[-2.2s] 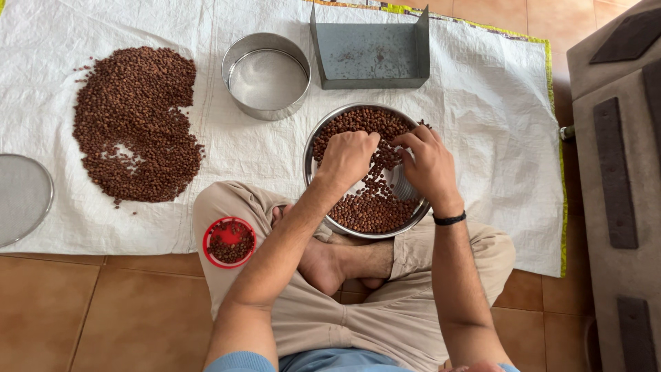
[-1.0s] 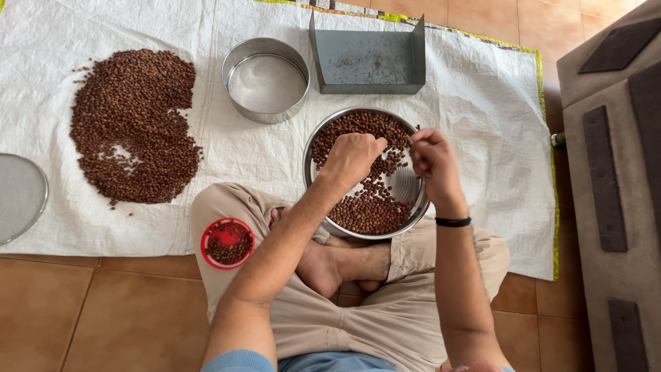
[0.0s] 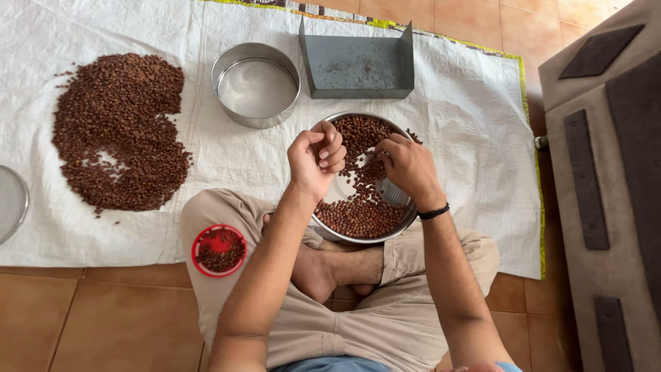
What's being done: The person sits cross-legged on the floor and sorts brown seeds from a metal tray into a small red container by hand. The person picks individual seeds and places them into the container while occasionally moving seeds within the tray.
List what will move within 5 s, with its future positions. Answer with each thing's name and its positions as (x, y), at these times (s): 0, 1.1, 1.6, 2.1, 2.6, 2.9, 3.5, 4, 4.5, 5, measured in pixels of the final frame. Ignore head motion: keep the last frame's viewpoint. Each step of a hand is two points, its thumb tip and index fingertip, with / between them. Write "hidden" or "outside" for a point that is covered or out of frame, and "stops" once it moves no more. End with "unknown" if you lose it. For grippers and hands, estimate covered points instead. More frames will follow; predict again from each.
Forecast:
left hand: (320, 134)/(324, 139) (352, 153)/(354, 151) (347, 157)/(350, 155) (351, 150)/(352, 154) (339, 157)/(336, 161) (339, 162)/(342, 165) (322, 163)/(321, 170) (334, 170)/(336, 172) (333, 175)/(334, 182) (345, 166)/(346, 179)
right hand: (383, 153)/(380, 151) (370, 159)/(363, 152) (367, 164)/(363, 158) (375, 158)/(377, 154) (365, 163)/(362, 161) (405, 151)/(394, 152) (379, 171)/(372, 163) (361, 188)/(357, 183) (414, 168)/(409, 165) (378, 188)/(374, 184)

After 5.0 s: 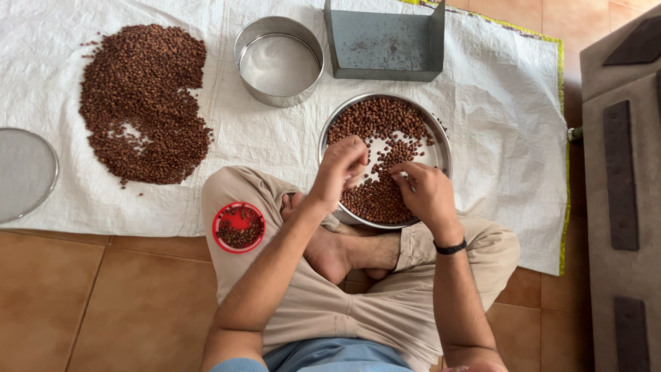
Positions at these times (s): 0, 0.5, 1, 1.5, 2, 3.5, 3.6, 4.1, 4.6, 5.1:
left hand: (363, 150)/(364, 164) (373, 164)/(376, 164) (366, 165)/(367, 167) (374, 153)/(377, 154) (371, 160)/(376, 160) (388, 160)/(388, 157) (364, 158)/(371, 161) (359, 221)/(373, 235) (324, 215)/(331, 239) (354, 230)/(365, 250)
right hand: (395, 175)/(392, 170) (402, 174)/(392, 159) (402, 170)/(396, 162) (414, 169)/(407, 162) (412, 170)/(411, 160) (450, 167)/(449, 163) (454, 170)/(451, 170) (375, 241)/(362, 230) (397, 159)/(405, 158) (414, 162)/(415, 161)

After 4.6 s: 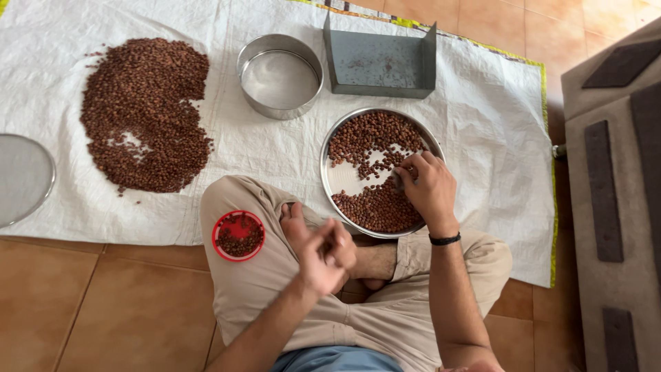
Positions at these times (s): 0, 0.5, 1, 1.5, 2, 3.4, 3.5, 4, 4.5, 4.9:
brown seeds: (380, 173) (384, 170) (385, 171) (402, 176) (402, 176) (402, 176) (402, 176) (396, 173) (388, 173) (381, 173)
left hand: (328, 221)/(335, 245) (357, 237)/(367, 257) (365, 250)/(375, 276) (362, 243)/(366, 273) (234, 185)/(260, 196) (270, 214)/(264, 226) (278, 209)/(277, 211) (356, 174)/(359, 157) (359, 173)/(364, 171) (318, 203)/(323, 201)
right hand: (398, 168)/(406, 168) (415, 171)/(416, 170) (410, 178)/(412, 177) (400, 265)/(398, 258) (406, 264)/(403, 258) (432, 198)/(422, 180) (431, 197)/(421, 179) (417, 184)/(410, 162) (405, 182)/(394, 155) (396, 177)/(388, 149)

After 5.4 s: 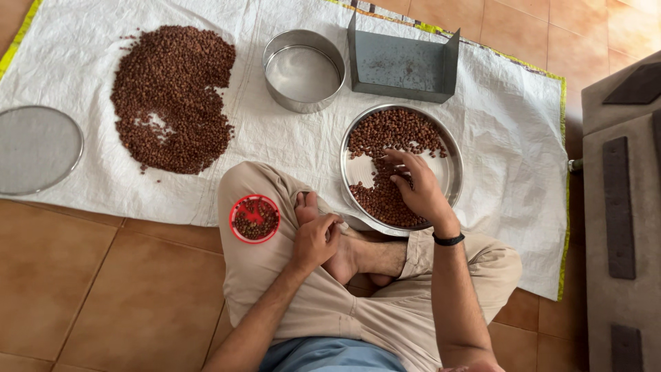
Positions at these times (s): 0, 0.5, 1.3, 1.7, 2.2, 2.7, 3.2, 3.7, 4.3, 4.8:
brown seeds: (391, 168) (390, 172) (394, 173) (395, 173) (384, 168) (393, 172) (407, 165) (410, 164) (403, 165) (402, 165)
left hand: (338, 225)/(340, 219) (338, 227)/(339, 221) (339, 227)/(341, 221) (339, 225)/(340, 220) (337, 225)/(339, 218) (346, 171)/(346, 165) (345, 155)/(347, 148) (352, 154)/(355, 147) (365, 146)/(361, 155) (351, 158)/(349, 162)
right hand: (396, 178)/(390, 150) (379, 179)/(364, 158) (413, 175)/(406, 154) (391, 167)/(385, 145) (388, 160)/(373, 138) (405, 163)/(392, 150) (375, 176)/(376, 166) (377, 171)/(376, 166) (397, 158)/(390, 154) (389, 167)/(386, 161)

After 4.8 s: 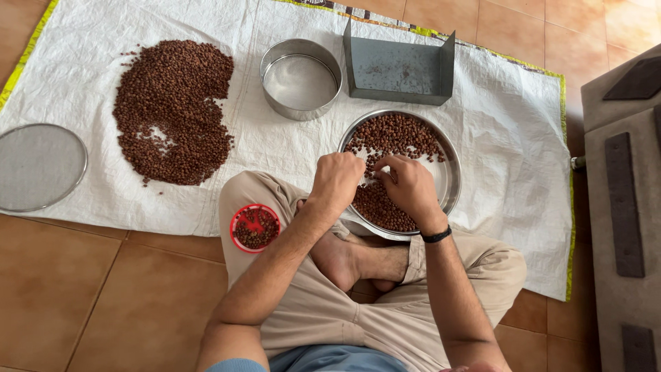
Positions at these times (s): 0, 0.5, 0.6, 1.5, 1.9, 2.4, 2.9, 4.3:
left hand: (344, 168)/(343, 172) (344, 163)/(342, 165) (339, 166)/(340, 169) (345, 145)/(348, 156) (360, 166)/(364, 164) (361, 163)/(360, 169) (371, 163)/(374, 160) (369, 159)/(370, 156)
right hand: (381, 174)/(378, 169) (374, 174)/(374, 172) (375, 172)/(374, 171) (385, 170)/(381, 164) (386, 175)/(383, 171) (436, 160)/(433, 158) (399, 172)/(393, 161) (388, 164)/(388, 159)

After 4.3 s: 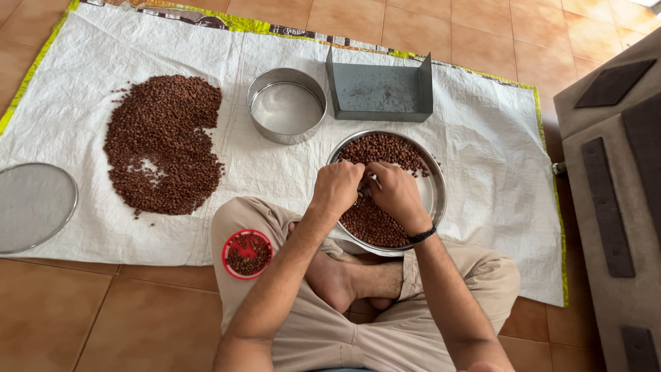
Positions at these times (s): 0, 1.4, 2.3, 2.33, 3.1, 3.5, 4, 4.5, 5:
left hand: (353, 175)/(355, 171) (373, 283)/(379, 293) (360, 279)/(376, 284) (359, 279)/(374, 285) (222, 231)/(236, 241) (226, 233)/(240, 241) (274, 246)/(264, 238) (282, 254)/(263, 228) (319, 241)/(305, 221)
right hand: (371, 178)/(371, 173) (377, 318)/(366, 305) (375, 320)/(370, 305) (375, 320)/(370, 306) (357, 301)/(353, 298) stops

